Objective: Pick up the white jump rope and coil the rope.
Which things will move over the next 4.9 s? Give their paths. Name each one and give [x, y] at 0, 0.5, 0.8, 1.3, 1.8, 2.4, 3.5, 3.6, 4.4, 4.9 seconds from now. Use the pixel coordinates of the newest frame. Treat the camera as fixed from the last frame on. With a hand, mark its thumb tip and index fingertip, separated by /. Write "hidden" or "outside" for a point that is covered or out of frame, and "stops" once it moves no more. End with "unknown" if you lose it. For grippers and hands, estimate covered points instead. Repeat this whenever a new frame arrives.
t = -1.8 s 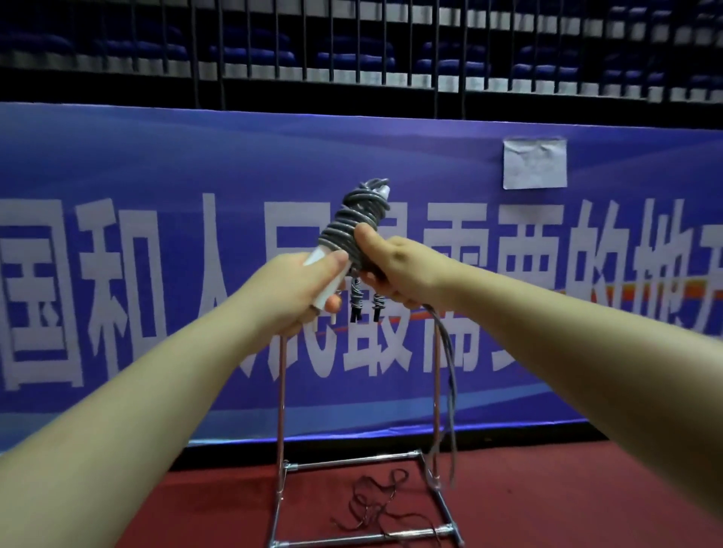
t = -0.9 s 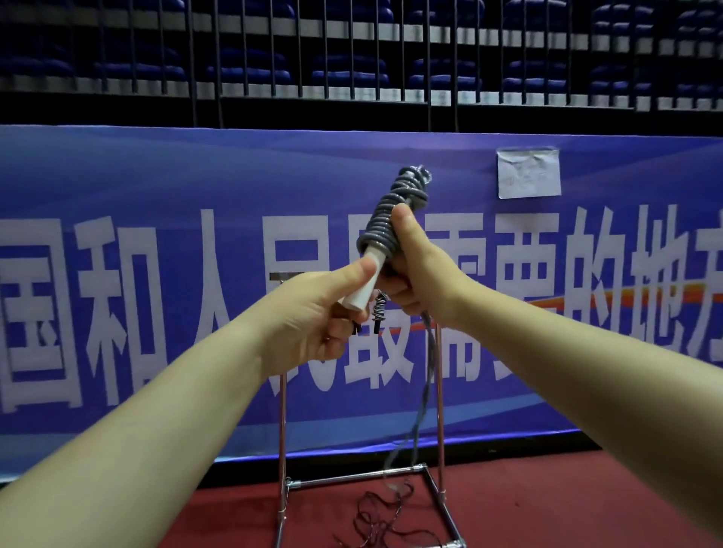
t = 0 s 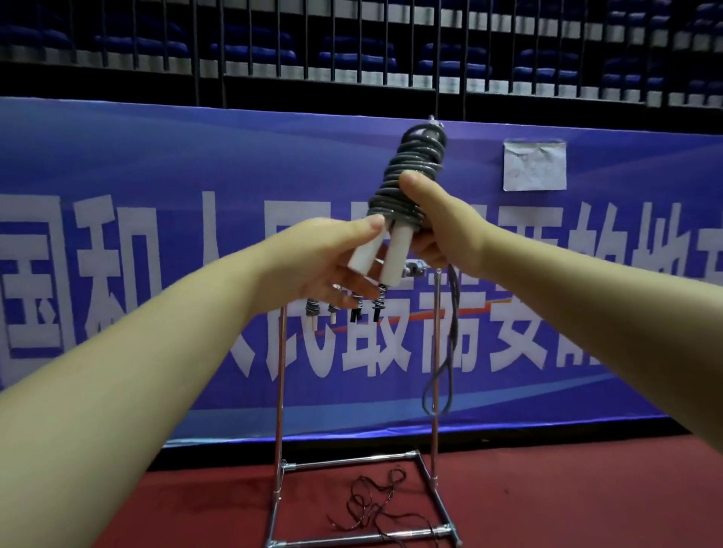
white-handled jump rope with gray cord: [398, 200] [378, 248] [365, 271] [382, 291] [369, 318] [367, 342] [368, 392] [372, 402] [365, 456] [364, 471]
left hand: [383, 219]/[396, 253] [355, 231]/[365, 312] [348, 257]/[342, 328] [375, 295]/[360, 331] [382, 336]/[374, 360] [382, 359]/[362, 385] [373, 404]/[356, 423] [382, 417]/[361, 433] [372, 480]/[365, 483] [387, 512]/[364, 471]
right hand: [394, 175]/[403, 229] [377, 231]/[398, 288] [364, 256]/[375, 317] [385, 265]/[391, 319] [371, 286]/[378, 333] [372, 318]/[383, 377] [371, 373]/[376, 415] [376, 376]/[381, 425] [378, 433]/[394, 499] [381, 432]/[383, 483]

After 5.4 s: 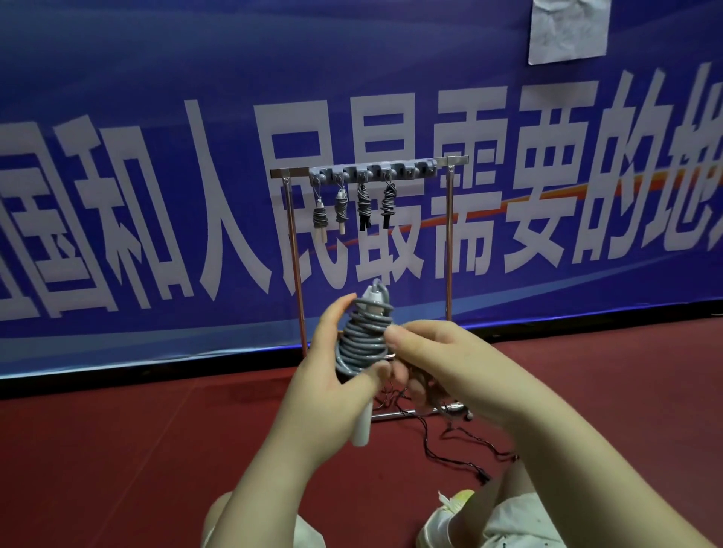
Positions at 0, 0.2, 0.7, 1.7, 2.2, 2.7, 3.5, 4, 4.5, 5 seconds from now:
white-handled jump rope with gray cord: [363, 345] [343, 349] [358, 361] [386, 374] [377, 395] [367, 389] [348, 386] [358, 388] [363, 399] [356, 392]
left hand: [396, 358]/[367, 295] [358, 355]/[346, 299] [381, 369]/[369, 320] [398, 332]/[381, 311] [372, 334]/[397, 331] [366, 324]/[400, 338] [331, 323]/[384, 350] [352, 325]/[381, 339] [357, 331]/[394, 348] [369, 316]/[395, 328]
right hand: [365, 340]/[382, 374] [403, 356]/[396, 354] [414, 316]/[401, 321] [462, 285]/[449, 292] [419, 282]/[406, 298] [421, 294]/[406, 309] [399, 299]/[399, 312] [386, 326]/[385, 317] [376, 315]/[367, 306] [384, 310]/[384, 314]

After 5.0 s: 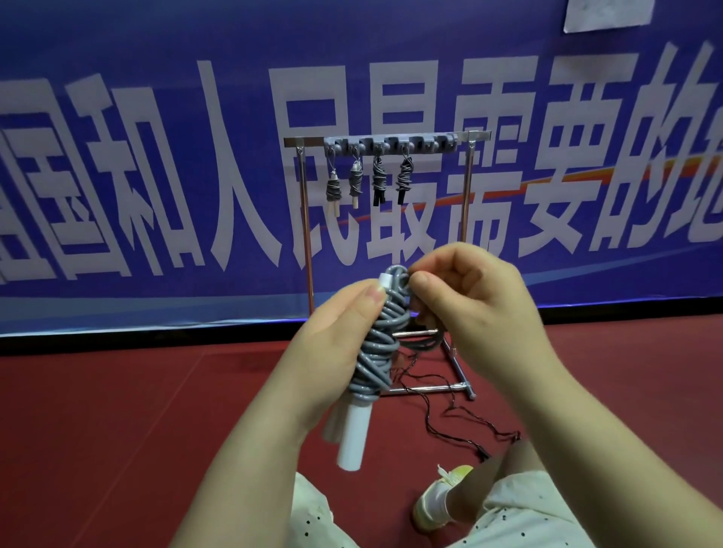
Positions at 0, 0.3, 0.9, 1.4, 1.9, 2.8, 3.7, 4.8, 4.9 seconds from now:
white-handled jump rope with gray cord: [374, 357] [380, 364] [370, 373] [373, 375] [372, 381] [386, 404] [391, 387] [426, 197] [426, 191]
left hand: [392, 280]/[417, 295] [374, 287]/[422, 298] [373, 286]/[408, 316] [412, 304]/[413, 319] [397, 318]/[414, 327] [429, 347]/[436, 361] [424, 320]/[444, 350] [424, 187]/[426, 196] [423, 180]/[426, 191]
right hand: [406, 276]/[406, 280] [385, 281]/[382, 292] [389, 299]/[380, 295] [387, 301]/[388, 304] [413, 323]/[393, 311] [397, 301]/[386, 327] [404, 280]/[400, 310] [428, 159]/[426, 159] [426, 162]/[425, 158]

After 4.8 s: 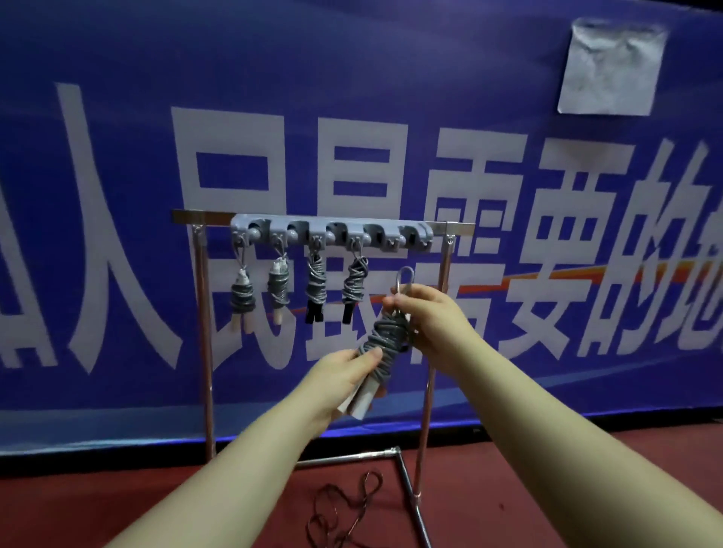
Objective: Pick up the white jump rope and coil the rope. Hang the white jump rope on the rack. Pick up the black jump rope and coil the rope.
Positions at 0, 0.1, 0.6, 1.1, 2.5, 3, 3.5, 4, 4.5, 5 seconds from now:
white-handled jump rope with gray cord: [384, 347] [384, 319] [392, 276] [384, 289] hidden hidden [389, 467] stops
left hand: [380, 350]/[384, 369] [381, 322]/[385, 342] [388, 269]/[392, 287] [376, 294]/[377, 308] outside outside outside outside unknown
right hand: [390, 298]/[386, 296] [387, 288]/[385, 279] [396, 248]/[402, 238] [391, 288]/[392, 286] outside outside [319, 544]/outside outside unknown

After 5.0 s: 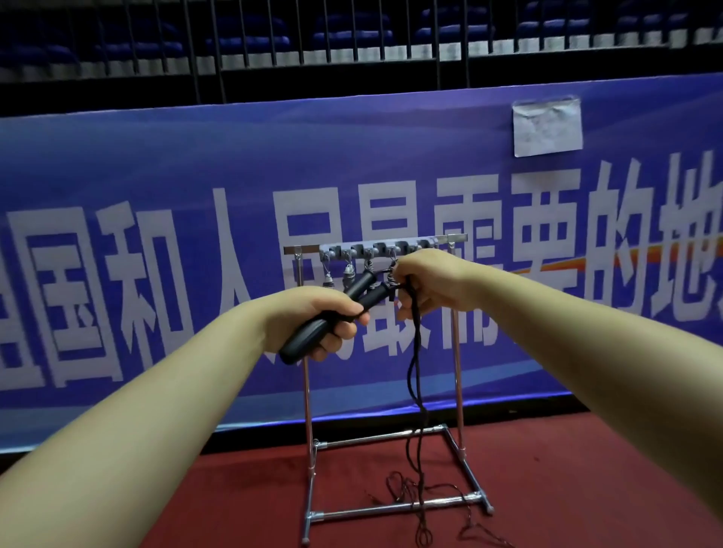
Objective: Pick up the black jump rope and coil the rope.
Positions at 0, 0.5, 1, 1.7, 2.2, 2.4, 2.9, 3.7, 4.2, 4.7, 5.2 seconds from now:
black jump rope: [343, 311] [338, 328] [308, 354] [321, 352] [320, 338] [312, 337] [361, 373] [344, 366] [365, 375] [368, 368] [343, 363]
left hand: [362, 315]/[365, 325] [366, 328]/[371, 329] [338, 356]/[352, 368] [365, 334]/[354, 336] [340, 297]/[363, 283] [336, 305]/[350, 287] [393, 385]/[411, 374] [377, 336]/[391, 335] [390, 360]/[389, 364] [371, 316]/[385, 344] [358, 329]/[356, 353]
right hand: [393, 270]/[394, 284] [378, 277]/[382, 289] [382, 318]/[388, 334] [369, 284]/[396, 335] [368, 308]/[375, 367] [351, 332]/[369, 355] [351, 324]/[356, 334] [374, 315]/[391, 330] [381, 315]/[416, 344] [383, 314]/[408, 344] [381, 366]/[378, 369]

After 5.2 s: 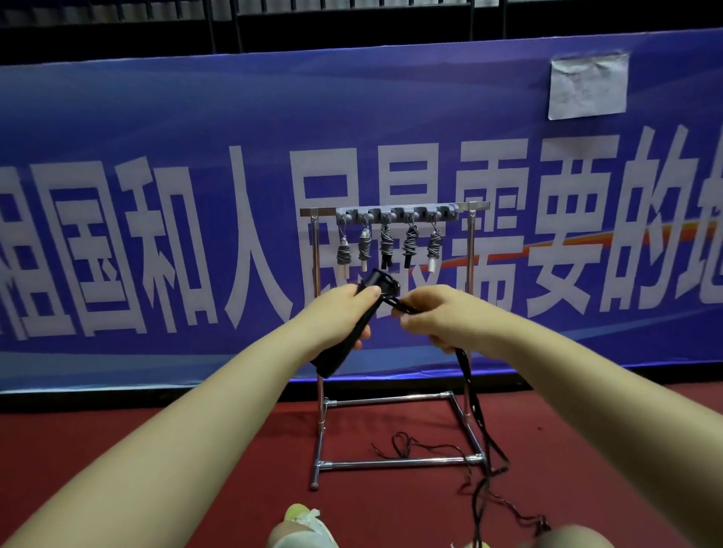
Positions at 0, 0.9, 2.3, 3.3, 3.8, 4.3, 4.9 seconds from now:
black jump rope: [361, 316] [418, 295] [394, 294] [395, 315] [397, 328] [406, 347] [412, 396]
left hand: [378, 284]/[375, 307] [421, 295]/[407, 306] [402, 268]/[424, 307] [416, 336]/[393, 323] [395, 302]/[418, 349] [413, 364]/[420, 360] [416, 415]/[420, 410]
right hand: [401, 320]/[396, 324] [403, 277]/[412, 272] [422, 243]/[418, 284] [406, 277]/[418, 312] [405, 272]/[417, 313] [417, 296]/[413, 332] [421, 359]/[407, 394]

